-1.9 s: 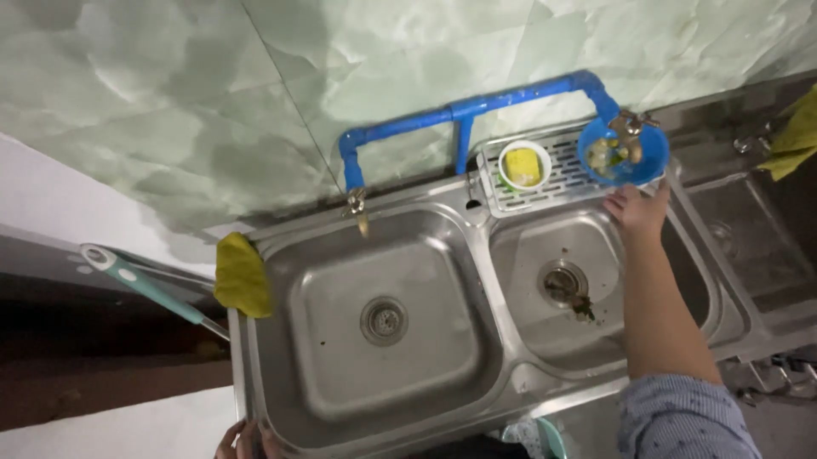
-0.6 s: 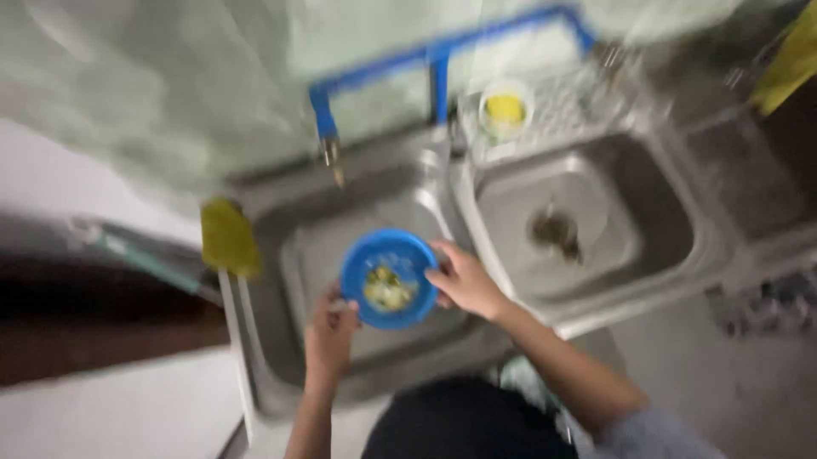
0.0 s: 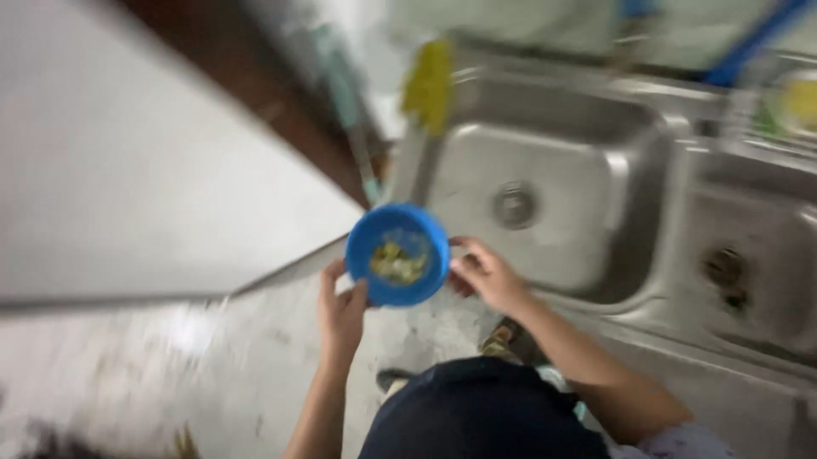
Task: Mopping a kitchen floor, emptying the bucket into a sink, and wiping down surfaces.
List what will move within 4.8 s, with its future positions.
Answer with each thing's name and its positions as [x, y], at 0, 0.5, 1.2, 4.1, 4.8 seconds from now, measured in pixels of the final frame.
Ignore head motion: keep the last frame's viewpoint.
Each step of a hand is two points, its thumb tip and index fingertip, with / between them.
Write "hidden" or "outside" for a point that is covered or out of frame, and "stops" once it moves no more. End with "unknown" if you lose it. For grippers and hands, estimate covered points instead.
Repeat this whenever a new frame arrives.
blue plastic bowl with food scraps: [397, 255] [185, 391] outside hidden hidden
left hand: [363, 283]/[347, 262] [170, 427]/[152, 420] outside [294, 365]/[306, 357] [407, 215]/[415, 206]
right hand: [457, 262]/[448, 246] [257, 349]/[260, 335] [14, 433]/[20, 428] outside [548, 401]/[554, 391]

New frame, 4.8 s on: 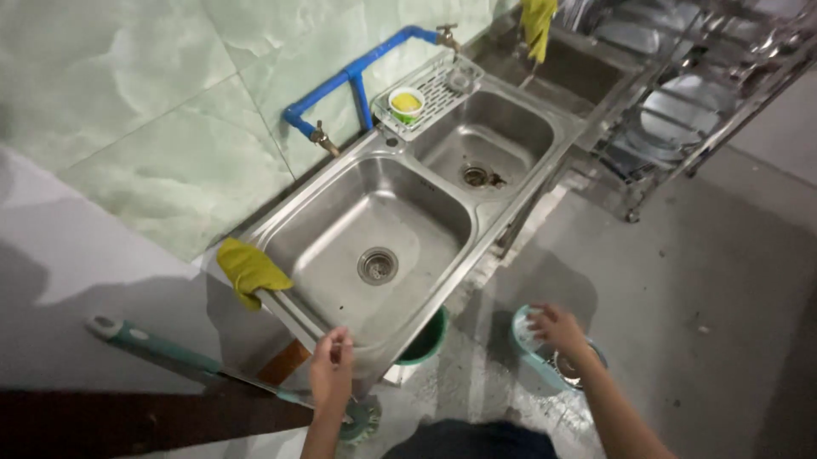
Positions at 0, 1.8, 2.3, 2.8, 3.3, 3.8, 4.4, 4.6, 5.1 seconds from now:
left hand: [348, 340]/[344, 332] [341, 345]/[327, 345] [342, 343]/[328, 345] [340, 344]/[329, 345] [343, 344]/[330, 345] stops

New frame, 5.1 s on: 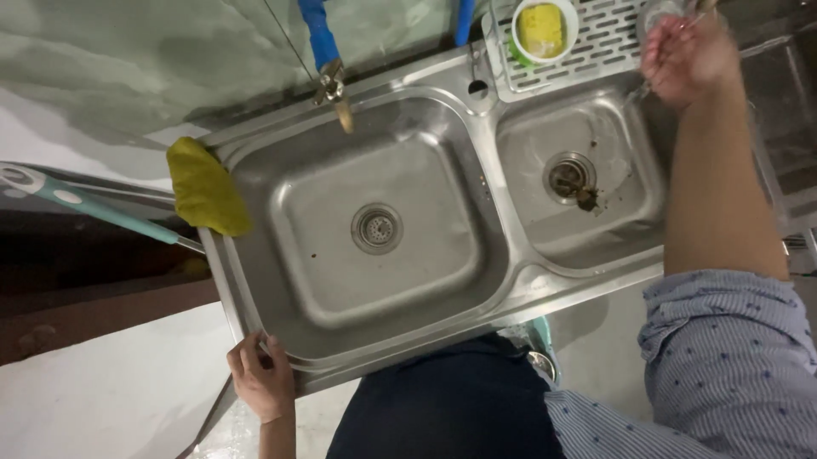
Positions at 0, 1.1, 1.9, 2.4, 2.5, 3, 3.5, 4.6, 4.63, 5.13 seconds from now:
right hand: [706, 8]/[669, 29] [704, 12]/[685, 40] [607, 193]/[600, 204] [632, 170]/[623, 176] [630, 179]/[625, 178] [634, 157]/[627, 148] [625, 171]/[633, 171] [604, 118]/[601, 113] [607, 109]/[604, 105] outside/[644, 31]

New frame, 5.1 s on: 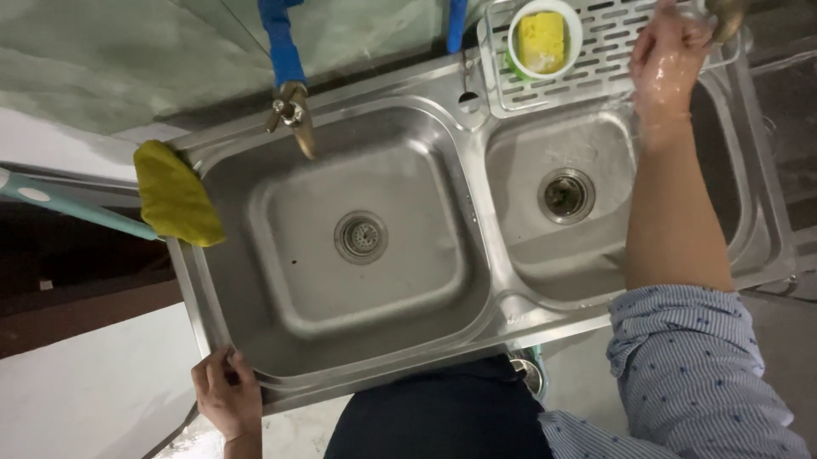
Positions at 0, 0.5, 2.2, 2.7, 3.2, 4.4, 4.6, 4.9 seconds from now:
right hand: [666, 2]/[653, 47] [664, 40]/[663, 58] unknown

